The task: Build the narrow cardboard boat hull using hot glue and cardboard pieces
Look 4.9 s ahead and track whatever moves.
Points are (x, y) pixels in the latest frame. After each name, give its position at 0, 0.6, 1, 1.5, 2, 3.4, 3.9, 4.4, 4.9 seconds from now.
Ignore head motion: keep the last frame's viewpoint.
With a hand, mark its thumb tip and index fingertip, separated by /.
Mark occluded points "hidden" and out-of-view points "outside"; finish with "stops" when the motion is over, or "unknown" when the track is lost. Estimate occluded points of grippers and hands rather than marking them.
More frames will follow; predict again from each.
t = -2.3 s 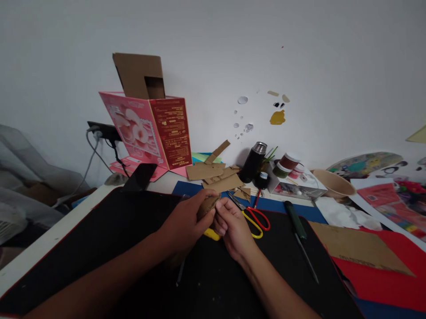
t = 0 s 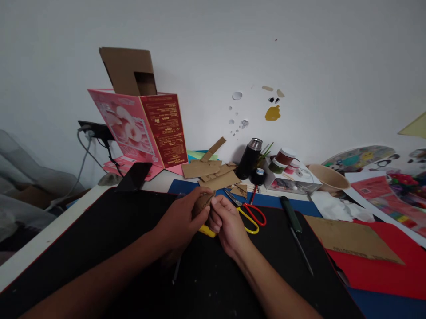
narrow cardboard boat hull: (199, 208) (199, 208) (199, 208) (199, 208) (198, 207) (187, 240) (171, 239) (169, 239) (185, 240)
left hand: (207, 208)/(212, 194) (207, 209)/(212, 194) (209, 207)/(212, 196) (208, 208)/(211, 197) (208, 208)/(208, 198) (209, 202)/(208, 200) (198, 191)/(204, 202) (200, 194)/(204, 207) (206, 198)/(205, 197)
right hand: (212, 197)/(215, 208) (213, 197)/(215, 208) (213, 197)/(215, 208) (213, 196)/(214, 207) (213, 197)/(213, 208) (214, 197)/(214, 209) (222, 190)/(217, 200) stops

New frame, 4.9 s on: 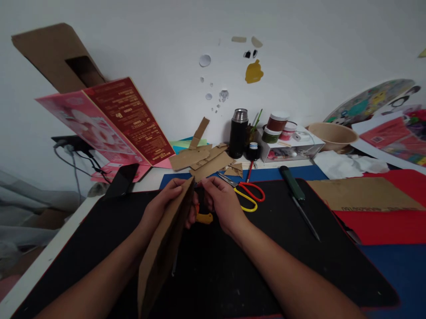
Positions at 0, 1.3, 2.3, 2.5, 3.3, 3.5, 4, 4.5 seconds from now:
narrow cardboard boat hull: (168, 237) (169, 244) (168, 243) (168, 243) (168, 243) (170, 240) (166, 237) (149, 240)
left hand: (185, 188)/(188, 187) (192, 196)/(192, 192) (191, 195)/(193, 191) (191, 195)/(193, 193) (193, 195)/(193, 194) (192, 195)/(193, 194) (189, 190)/(189, 189) (180, 183)/(189, 197)
right hand: (201, 175)/(200, 187) (196, 182)/(197, 189) stops

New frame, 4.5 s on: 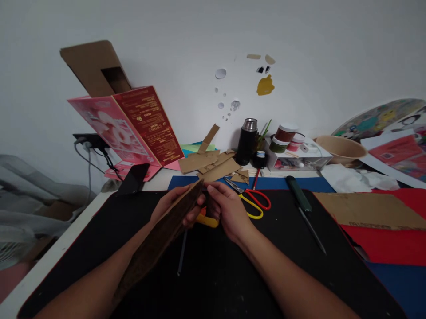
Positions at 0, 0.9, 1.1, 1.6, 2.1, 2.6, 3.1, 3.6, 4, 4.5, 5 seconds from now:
narrow cardboard boat hull: (162, 236) (164, 234) (161, 234) (166, 234) (176, 233) (173, 230) (175, 234) (173, 236) (171, 241) (171, 243) (177, 236)
left hand: (192, 184)/(200, 198) (193, 188)/(199, 199) (193, 188)/(196, 197) (195, 187)/(199, 200) (194, 187)/(199, 185) (190, 184)/(201, 187) (192, 184)/(200, 192) (192, 182)/(199, 195) (188, 182)/(198, 197) (188, 180)/(197, 197) (192, 177)/(191, 190)
right hand: (207, 186)/(204, 186) (200, 193)/(194, 183) (201, 193)/(194, 183) (202, 193)/(191, 192) (202, 193)/(195, 181) (202, 191)/(200, 176) (199, 193)/(197, 178) (199, 193)/(195, 178) (197, 196)/(191, 182) (196, 196)/(190, 182) (200, 191)/(194, 186)

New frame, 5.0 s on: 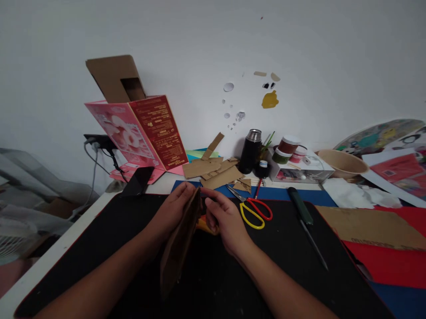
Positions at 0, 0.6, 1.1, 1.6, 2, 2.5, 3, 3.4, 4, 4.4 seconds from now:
narrow cardboard boat hull: (181, 241) (174, 244) (175, 243) (174, 245) (178, 246) (183, 240) (180, 245) (178, 245) (178, 244) (175, 252)
left hand: (198, 184)/(196, 196) (198, 192)/(195, 200) (197, 190)/(200, 193) (198, 189)/(205, 188) unknown
right hand: (205, 198)/(199, 192) (200, 200)/(197, 201) (204, 197)/(200, 200) (204, 199)/(201, 200) (202, 200)/(203, 200) (211, 195)/(206, 193) (212, 194)/(207, 193) (217, 190)/(211, 189) (216, 190)/(209, 193) (214, 192)/(209, 196)

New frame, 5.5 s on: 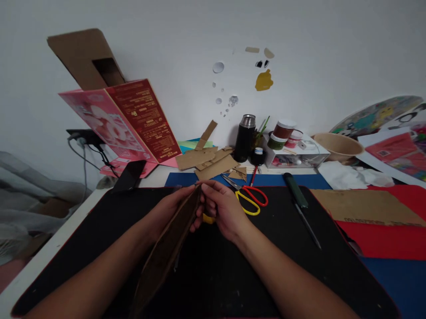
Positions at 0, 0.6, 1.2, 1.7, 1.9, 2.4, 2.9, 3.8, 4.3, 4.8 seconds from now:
narrow cardboard boat hull: (170, 244) (169, 245) (168, 245) (167, 244) (168, 244) (173, 240) (178, 234) (179, 230) (177, 234) (158, 218)
left hand: (197, 186)/(202, 204) (198, 186)/(202, 201) (199, 188)/(203, 203) (199, 188)/(202, 203) (198, 187)/(202, 212) (197, 183)/(207, 203) (199, 184)/(203, 196) (194, 179)/(200, 188) (195, 186)/(205, 203) (174, 170)/(188, 173)

